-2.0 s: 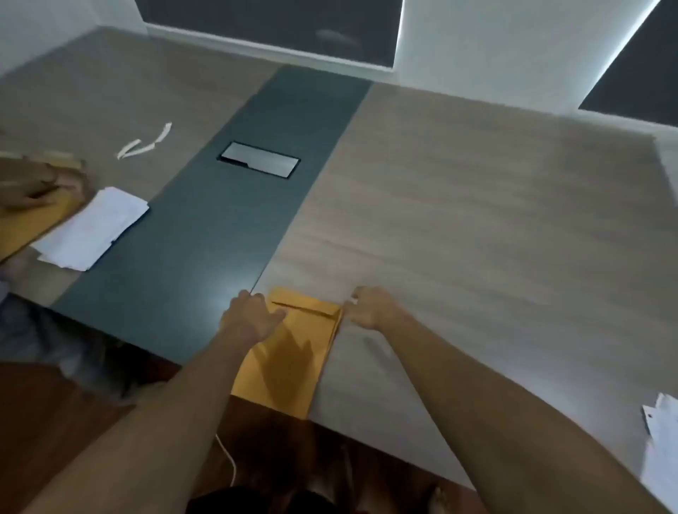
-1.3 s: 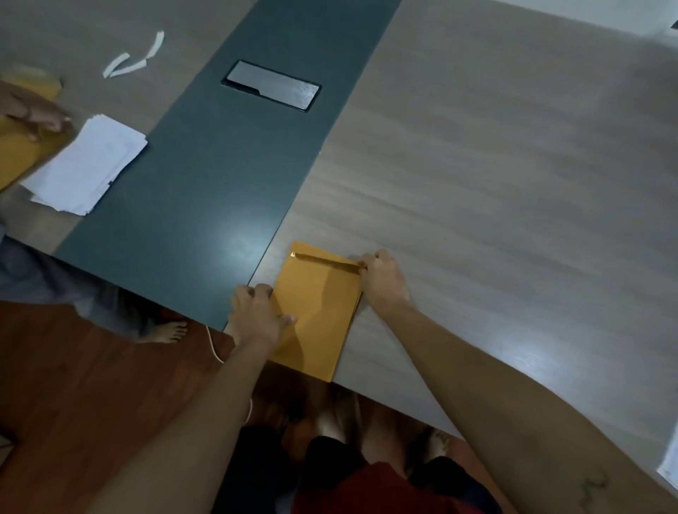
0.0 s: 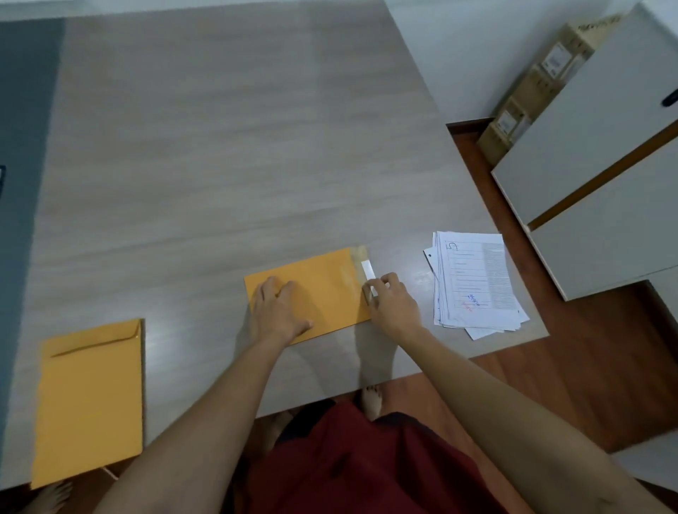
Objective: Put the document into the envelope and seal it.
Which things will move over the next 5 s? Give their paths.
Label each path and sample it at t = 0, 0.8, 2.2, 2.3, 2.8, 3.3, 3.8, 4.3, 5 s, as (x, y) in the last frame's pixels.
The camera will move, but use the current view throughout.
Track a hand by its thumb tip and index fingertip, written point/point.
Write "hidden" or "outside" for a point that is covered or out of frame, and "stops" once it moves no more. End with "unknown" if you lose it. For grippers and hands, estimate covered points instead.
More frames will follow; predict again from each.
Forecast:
printed document marked 5: (476, 280) (456, 281) (454, 281) (454, 281) (449, 282) (458, 280) (465, 278) (462, 276) (354, 230)
left hand: (314, 321)/(290, 282) (466, 293)/(453, 293) (466, 285)/(455, 265) (466, 282)/(457, 264) (453, 276)/(451, 259) (471, 295)/(458, 262) (474, 286)/(476, 266) (472, 278)/(471, 267) (361, 251)/(351, 236)
right hand: (373, 293)/(370, 286) (481, 300)/(511, 283) (480, 305)/(508, 289) (480, 305)/(508, 289) (481, 304)/(507, 289) (482, 304)/(507, 289) (484, 305)/(508, 289) (481, 304)/(507, 288) (395, 257)/(396, 244)

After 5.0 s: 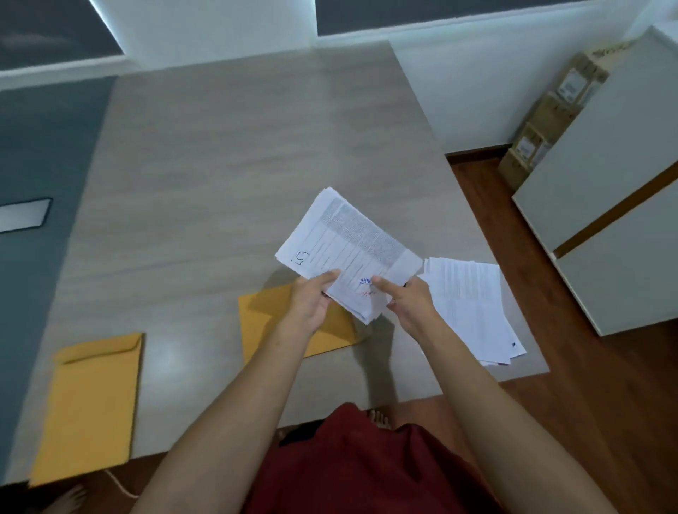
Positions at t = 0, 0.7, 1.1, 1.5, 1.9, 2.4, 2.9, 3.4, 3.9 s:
printed document marked 5: (347, 254) (324, 300) (408, 290) (412, 312) (398, 322) (393, 321) (395, 323) (393, 333) (387, 331)
left hand: (341, 275)/(333, 260) (287, 318)/(285, 312) (360, 308)/(320, 293) (355, 319)/(329, 299) (355, 326)/(329, 299) (350, 326)/(323, 296) (350, 324)/(325, 298) (347, 327)/(325, 301) (345, 330)/(325, 300)
right hand: (373, 281)/(377, 269) (346, 310)/(357, 303) (424, 305)/(439, 299) (429, 320)/(441, 309) (414, 330)/(414, 320) (411, 325)/(414, 317) (411, 334)/(413, 322) (409, 345)/(414, 337) (408, 340)/(412, 331)

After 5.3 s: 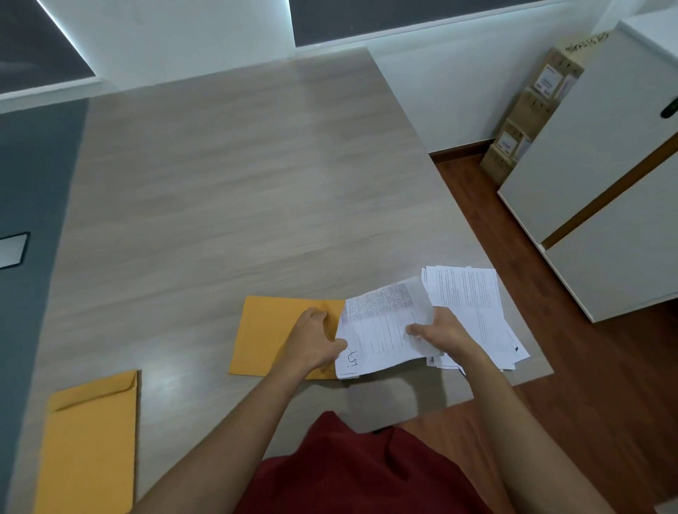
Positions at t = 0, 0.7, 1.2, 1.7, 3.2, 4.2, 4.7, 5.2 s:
yellow envelope: (287, 336) (278, 331) (275, 331) (280, 348) (295, 353) (289, 357) stops
printed document marked 5: (386, 327) (376, 338) (353, 337) (361, 338) hidden hidden hidden hidden
white adhesive backing strip: hidden hidden hidden hidden (355, 322) (348, 336) stops
left hand: (343, 344)/(323, 316) (330, 368)/(314, 326) (329, 362)/(316, 327) (309, 394)/(328, 305) (330, 391)/(337, 302) (329, 367)/(328, 312) stops
right hand: (404, 327)/(411, 318) (394, 345)/(395, 338) (366, 344)/(367, 333) (372, 343)/(373, 333) (343, 340)/(348, 341) (343, 331)/(346, 315) stops

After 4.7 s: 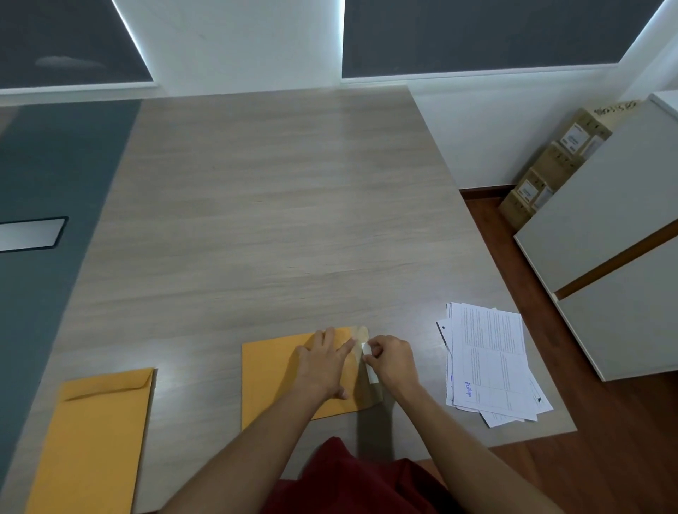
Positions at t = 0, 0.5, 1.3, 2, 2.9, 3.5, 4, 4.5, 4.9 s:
yellow envelope: (308, 376) (308, 376) (308, 374) (300, 372) (286, 381) (296, 382) (300, 371) (308, 286) (306, 273)
white adhesive backing strip: (370, 362) (369, 362) (369, 357) (374, 293) stops
left hand: (346, 392)/(350, 335) (347, 393)/(350, 335) (347, 386)/(347, 330) (320, 343)/(301, 303) (278, 344)/(297, 312) (306, 358)/(319, 328) (283, 338)/(289, 310) (296, 333)/(289, 283) (299, 307)/(288, 268)
right hand: (363, 357)/(368, 347) (362, 357)/(366, 346) (371, 335)/(372, 340) (391, 296)/(398, 290) (300, 349)/(309, 326) (333, 363)/(337, 345) (308, 371)/(332, 322) (320, 282)/(325, 263) (312, 285)/(319, 263)

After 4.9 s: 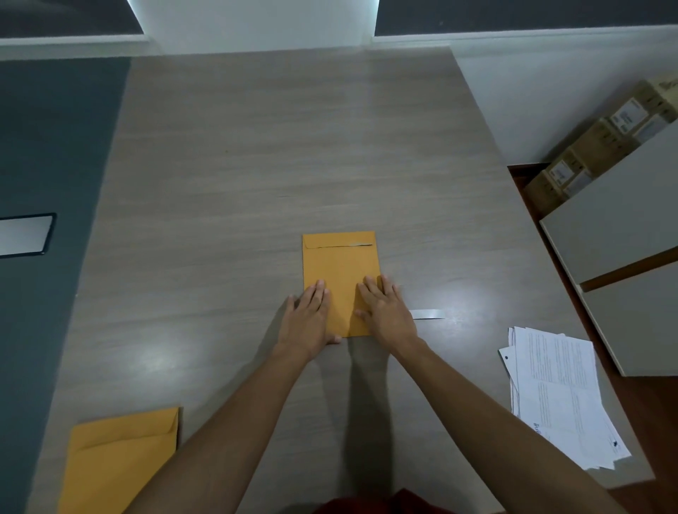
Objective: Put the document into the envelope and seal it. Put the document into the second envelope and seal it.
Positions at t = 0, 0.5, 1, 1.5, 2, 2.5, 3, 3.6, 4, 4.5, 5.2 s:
yellow envelope: (117, 472) (117, 472) (136, 483) (133, 485) (124, 488) (221, 435) (322, 411) (357, 410) (360, 422) stops
left hand: (341, 332)/(326, 284) (300, 362)/(275, 326) (151, 477)/(64, 498) (153, 494)/outside outside (171, 419)/(175, 407) (338, 395)/(323, 355) (381, 398)/(377, 370) (491, 401)/(479, 382) (539, 391)/(525, 381) (553, 415)/(526, 374)
right hand: (357, 306)/(362, 278) (324, 343)/(325, 329) (228, 430)/(232, 392) (234, 431)/(233, 389) (240, 422)/(239, 390) (266, 420)/(278, 382) (386, 400)/(382, 388) (435, 402)/(433, 387) (558, 405)/(574, 390) (564, 427)/(590, 402) (565, 427)/(590, 401)

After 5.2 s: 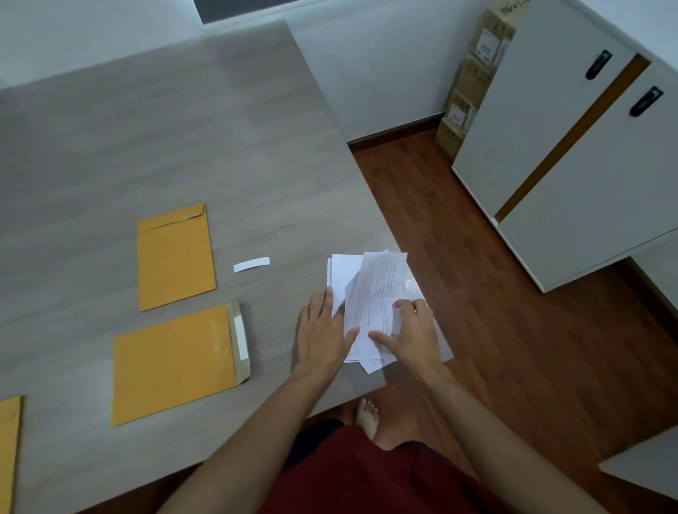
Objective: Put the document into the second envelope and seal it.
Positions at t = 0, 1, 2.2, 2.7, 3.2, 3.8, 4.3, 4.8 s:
yellow envelope: (180, 360) (180, 360) (180, 360) (180, 360) (180, 360) (182, 361) (167, 364) (169, 362)
printed document with blue writing: (375, 302) (333, 278) (195, 333) (192, 334) (201, 325) (296, 316) (280, 339) (283, 328)
left hand: (357, 323)/(339, 295) (306, 283)/(303, 276) (161, 357)/(150, 344) (151, 361)/(142, 343) (166, 352)/(159, 338) (238, 347)/(201, 327) (223, 351)/(194, 330) (209, 348)/(195, 333)
right hand: (369, 331)/(395, 305) (352, 298)/(392, 274) (211, 343)/(218, 330) (206, 342)/(229, 330) (213, 329)/(230, 321) (300, 326)/(319, 315) (285, 352)/(291, 336) (293, 338)/(297, 325)

